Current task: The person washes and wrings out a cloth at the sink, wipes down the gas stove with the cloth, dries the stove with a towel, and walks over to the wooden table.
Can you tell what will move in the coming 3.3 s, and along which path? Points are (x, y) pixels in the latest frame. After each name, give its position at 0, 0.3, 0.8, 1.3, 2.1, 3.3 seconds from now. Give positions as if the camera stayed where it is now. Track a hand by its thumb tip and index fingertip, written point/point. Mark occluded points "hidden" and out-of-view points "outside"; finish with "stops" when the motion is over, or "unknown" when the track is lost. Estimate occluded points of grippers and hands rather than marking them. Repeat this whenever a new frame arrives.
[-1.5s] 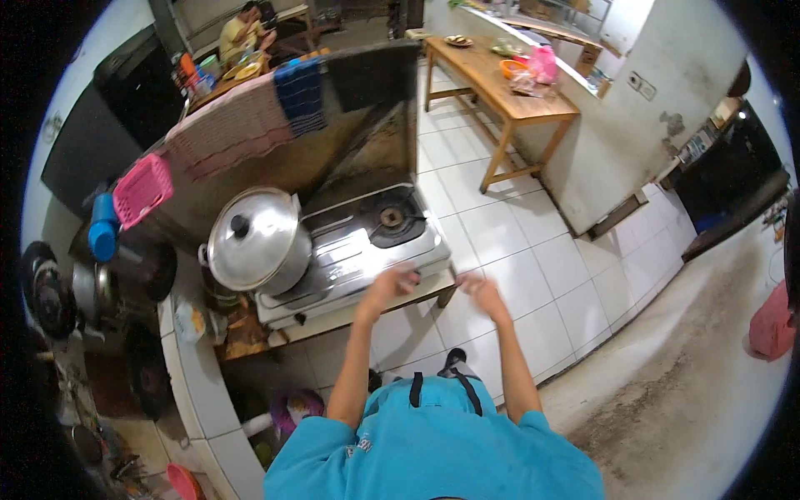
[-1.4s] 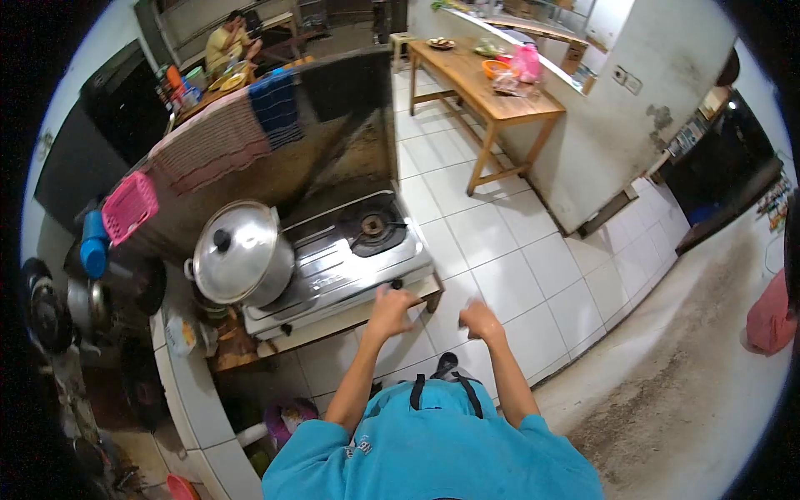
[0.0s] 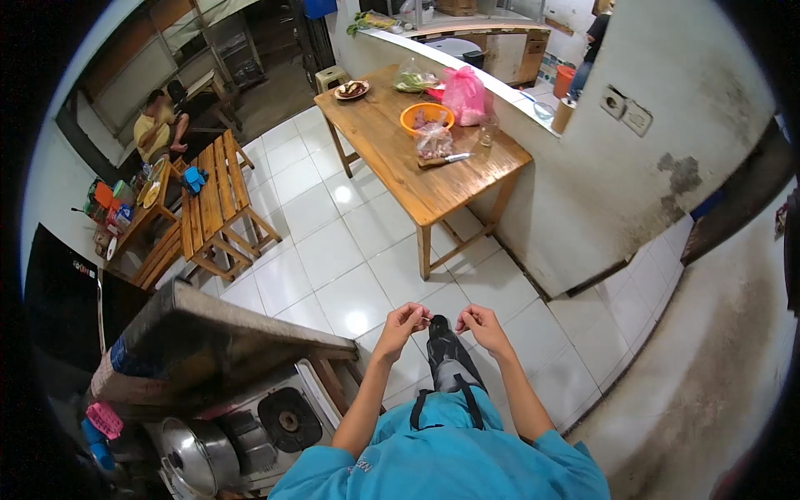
left hand: (420, 309)/(427, 313) (400, 225)/(405, 230) (381, 154)/(387, 158) (380, 117)/(384, 121) (408, 127)/(413, 132) (396, 127)/(400, 130)
right hand: (464, 313)/(461, 321) (450, 227)/(448, 235) (432, 206)/(433, 209) (397, 240)/(393, 243) (390, 252)/(393, 247) (420, 218)/(422, 220)

